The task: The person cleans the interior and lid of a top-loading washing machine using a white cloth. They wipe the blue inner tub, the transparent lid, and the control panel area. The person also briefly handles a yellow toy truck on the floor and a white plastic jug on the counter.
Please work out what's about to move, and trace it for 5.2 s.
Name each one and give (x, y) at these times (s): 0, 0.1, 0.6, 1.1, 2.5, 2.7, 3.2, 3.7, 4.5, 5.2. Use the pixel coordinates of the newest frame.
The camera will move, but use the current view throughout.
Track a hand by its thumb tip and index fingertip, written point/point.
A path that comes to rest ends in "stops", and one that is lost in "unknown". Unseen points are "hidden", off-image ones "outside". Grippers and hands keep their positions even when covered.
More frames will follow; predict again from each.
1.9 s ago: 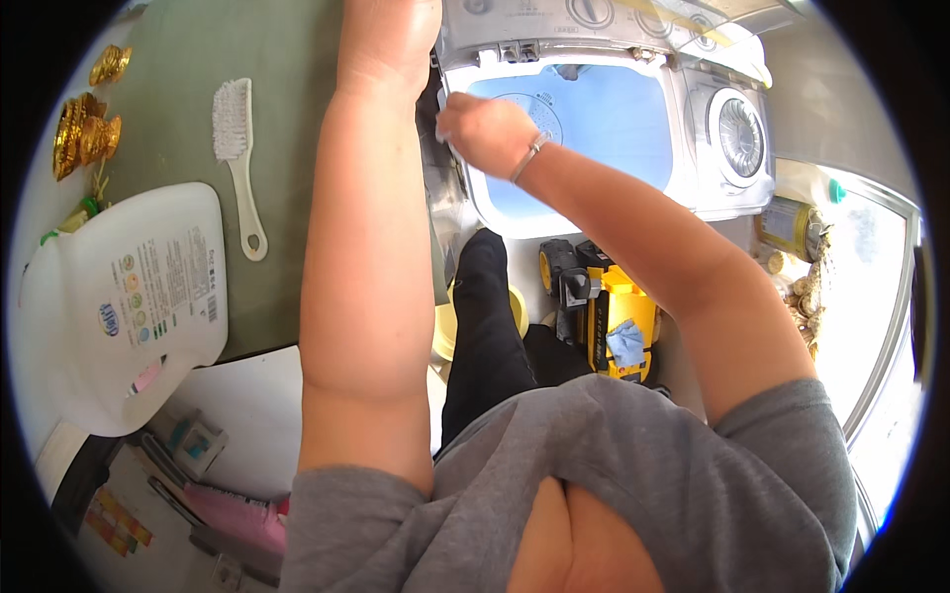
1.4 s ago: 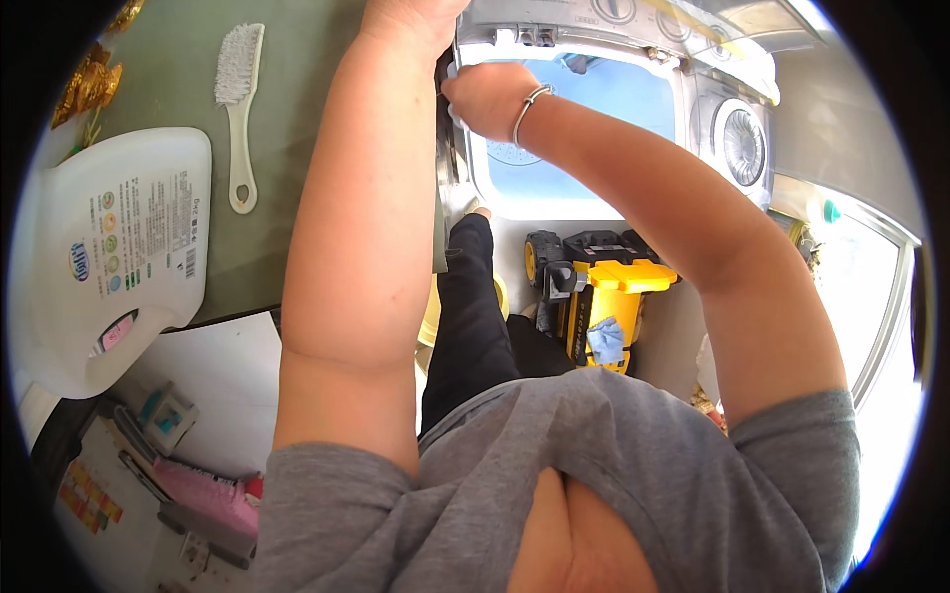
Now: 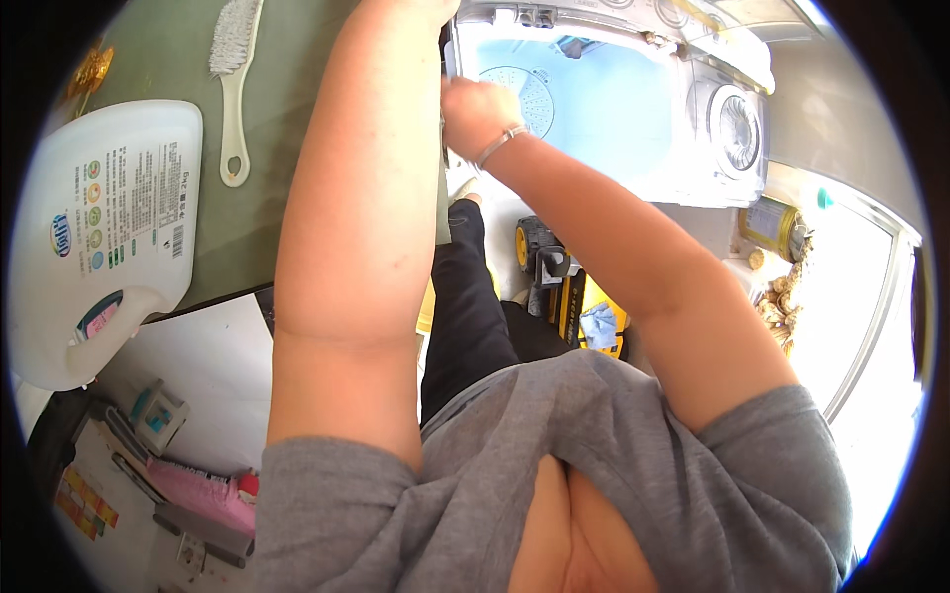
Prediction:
white cloth: (456, 146) (456, 152) (481, 184) (583, 190) (465, 117) (464, 160) (571, 186) (655, 177) (690, 243) (655, 64)
transparent washing machine lid: (594, 12) (601, 12) (507, 6) (509, 13) hidden hidden outside outside (603, 106) (594, 104)
left hand: outside outside outside outside outside outside outside outside (510, 184)/(554, 145) (604, 74)/(629, 15)
right hand: (451, 117)/(448, 101) (462, 150)/(459, 136) (487, 189)/(490, 176) (590, 196)/(594, 191) (474, 123)/(473, 118) (485, 180)/(467, 164) (576, 204)/(579, 198) (650, 190)/(654, 183) (692, 245)/(692, 245) (603, 89)/(634, 59)

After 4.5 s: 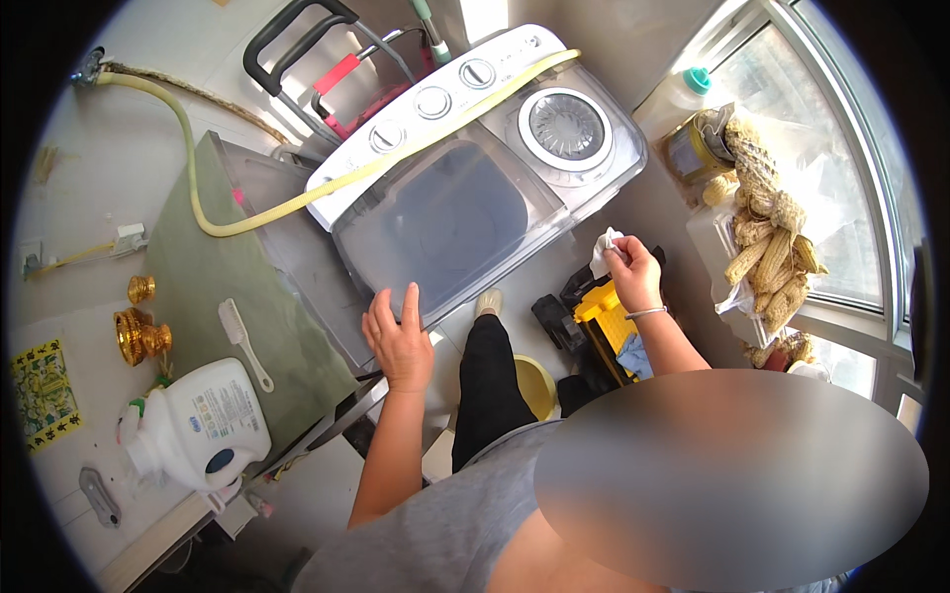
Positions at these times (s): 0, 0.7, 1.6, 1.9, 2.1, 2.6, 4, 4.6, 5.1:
white cloth: (606, 249) (456, 156) (375, 187) (350, 143) (326, 163) (332, 225) (416, 111) (493, 82) (454, 91)
yellow hose: (319, 193) (319, 193) (273, 141) (265, 144) (260, 149) (262, 146) (273, 144) (281, 141) (261, 132)
left hand: (416, 321)/(412, 285) (399, 224)/(378, 175) (295, 156)/(273, 130) (279, 153)/(269, 135) (268, 156)/(262, 138) (272, 156)/(264, 138) (275, 155)/(270, 135) (277, 154)/(274, 134) (278, 154)/(250, 131)
right hand: (607, 250)/(610, 248) (441, 209)/(442, 168) (377, 243)/(375, 196) (333, 203)/(338, 158) (333, 216)/(324, 174) (353, 258)/(337, 229) (403, 171)/(413, 124) (456, 123)/(490, 91) (435, 136)/(455, 94)

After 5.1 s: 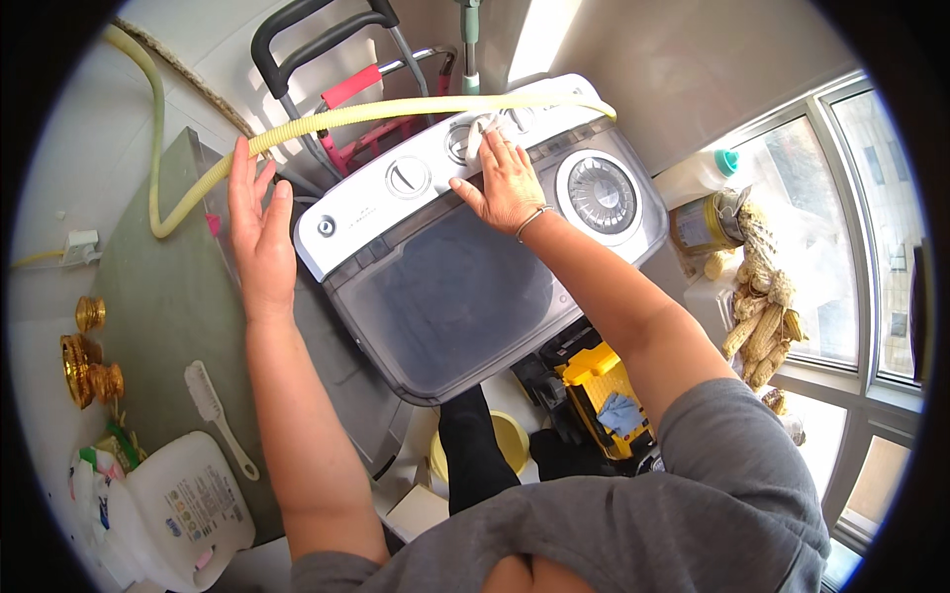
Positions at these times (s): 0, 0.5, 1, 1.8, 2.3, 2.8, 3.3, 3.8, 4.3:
white cloth: (485, 135) (445, 152) (467, 144) (417, 142) (361, 163) (555, 68) (557, 75) (558, 135) (614, 148)
yellow hose: (252, 145) (255, 148) (258, 150) (259, 154) (264, 154) (274, 143) (282, 147) (280, 146) (288, 154)
left hand: (278, 182)/(242, 142) (282, 184)/(250, 143) (285, 180)/(256, 142) (292, 181)/(262, 141) (296, 182)/(266, 143) (303, 186)/(269, 136) (304, 194)/(277, 145) (298, 188)/(274, 144) (304, 188)/(281, 149)
right hand: (457, 185)/(484, 138) (419, 205)/(444, 166) (469, 177)/(478, 155) (437, 163)/(438, 141) (382, 166)/(374, 159) (561, 90)/(559, 76) (540, 112)/(560, 90) (518, 161)/(543, 134) (615, 164)/(628, 152)

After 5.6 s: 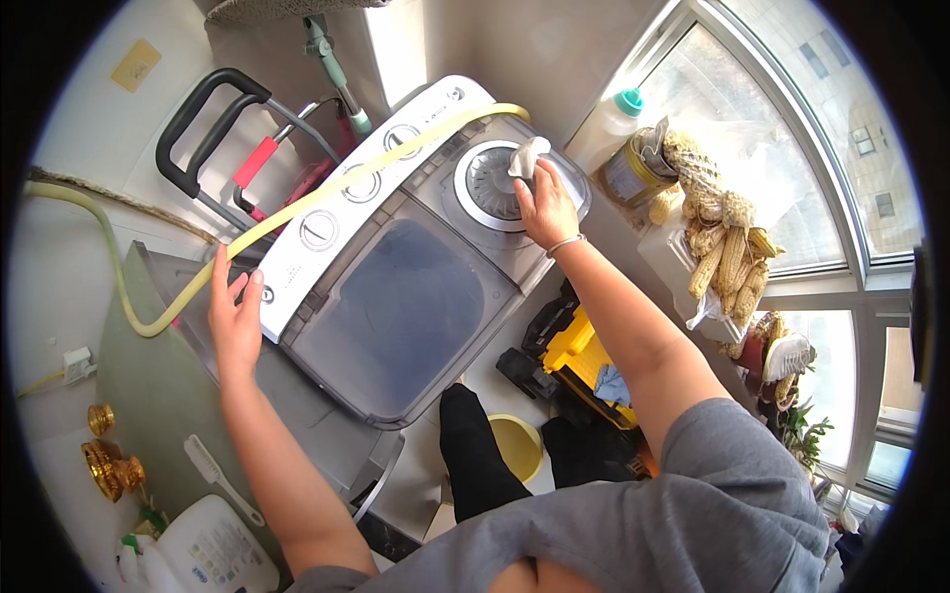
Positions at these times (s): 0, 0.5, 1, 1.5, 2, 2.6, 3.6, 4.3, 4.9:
white cloth: (528, 157) (417, 164) (422, 185) (398, 204) (381, 322) (497, 359) (400, 246) (367, 231) (332, 279)
transparent washing machine lid: (401, 308) (401, 308) (401, 308) (401, 308) (401, 308) (401, 308) (310, 223) (308, 226) (305, 239)
left hand: (258, 273)/(222, 245) (245, 268)/(209, 241) (256, 261)/(220, 236) (263, 258)/(229, 232) (265, 261)/(227, 236) (263, 260)/(223, 231) (171, 294)/(209, 272) stops
right hand: (514, 188)/(530, 167) (399, 222)/(409, 184) (441, 232)/(443, 193) (393, 238)/(401, 217) (412, 313)/(403, 308) (490, 337)/(486, 338) (404, 267)/(411, 237) (370, 243)/(371, 224) (334, 297)/(330, 286)

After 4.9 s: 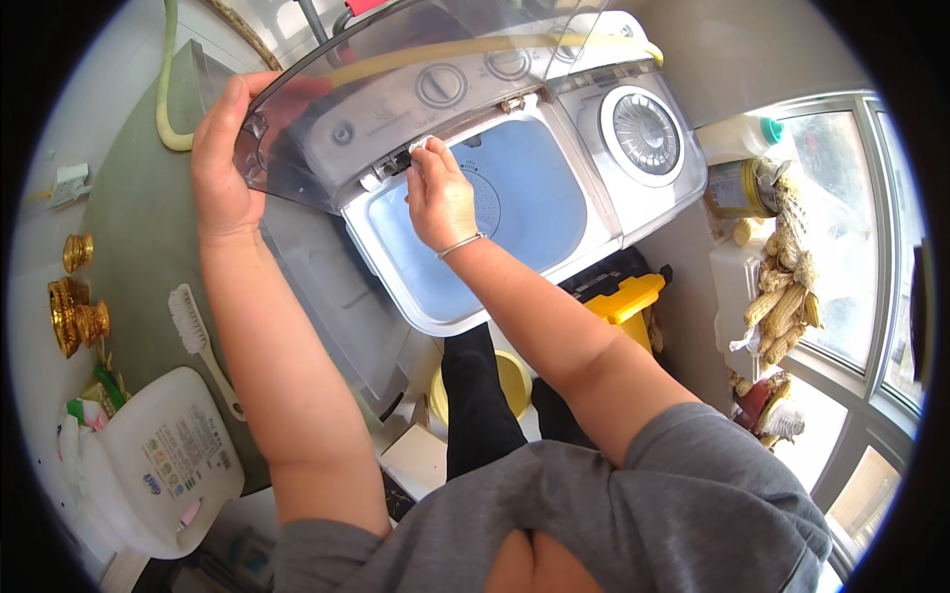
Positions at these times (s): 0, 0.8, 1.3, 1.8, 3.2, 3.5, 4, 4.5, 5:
white cloth: (422, 147) (460, 127) (503, 137) (465, 145) (486, 139) (479, 138) (471, 148) (427, 176) (449, 160)
transparent washing machine lid: (408, 92) (402, 92) (400, 95) (410, 99) (440, 103) (437, 104) (429, 106) (430, 103) (422, 107)
left hand: (227, 85)/(291, 79) (227, 85)/(292, 77) (229, 114)/(290, 74) (271, 146)/(309, 78) (339, 200)/(354, 126) (344, 197)/(356, 117) (339, 195)/(351, 115) (325, 199)/(344, 113) (325, 198)/(341, 110)
right hand: (416, 168)/(416, 154) (451, 138)/(454, 132) (502, 133)/(500, 135) (464, 136)/(459, 134) (486, 139)/(486, 141) (482, 133)/(478, 134) (482, 123)/(481, 140) (426, 157)/(436, 172) (452, 137)/(452, 155)

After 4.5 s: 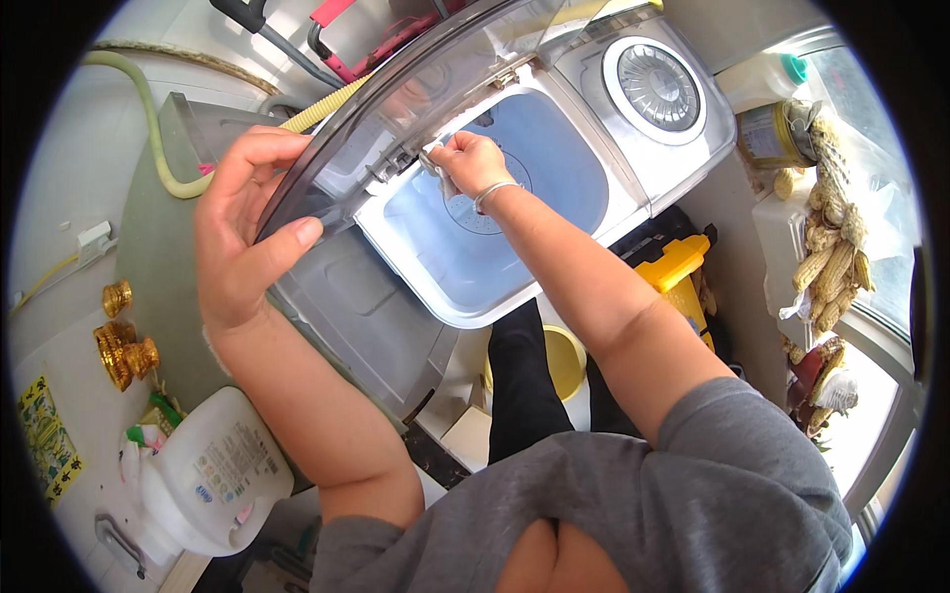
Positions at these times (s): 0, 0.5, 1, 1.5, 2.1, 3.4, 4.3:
white cloth: (439, 166) (459, 146) (474, 167) (518, 201) (668, 296) (735, 462) (694, 430)
transparent washing machine lid: (416, 98) (409, 103) (413, 95) (414, 81) (397, 61) stops
left hand: (300, 234)/(306, 143) (301, 233)/(303, 141) (302, 225)/(306, 142) (288, 178)/(285, 128) (646, 366)/(649, 353) (729, 485)/(725, 481) (696, 443)/(677, 423)
right hand: (435, 147)/(449, 160) (458, 123)/(461, 141) (468, 152)/(467, 166) (535, 178)/(508, 177) (691, 282)/(660, 265) (767, 451)/(773, 384) (741, 441)/(685, 393)

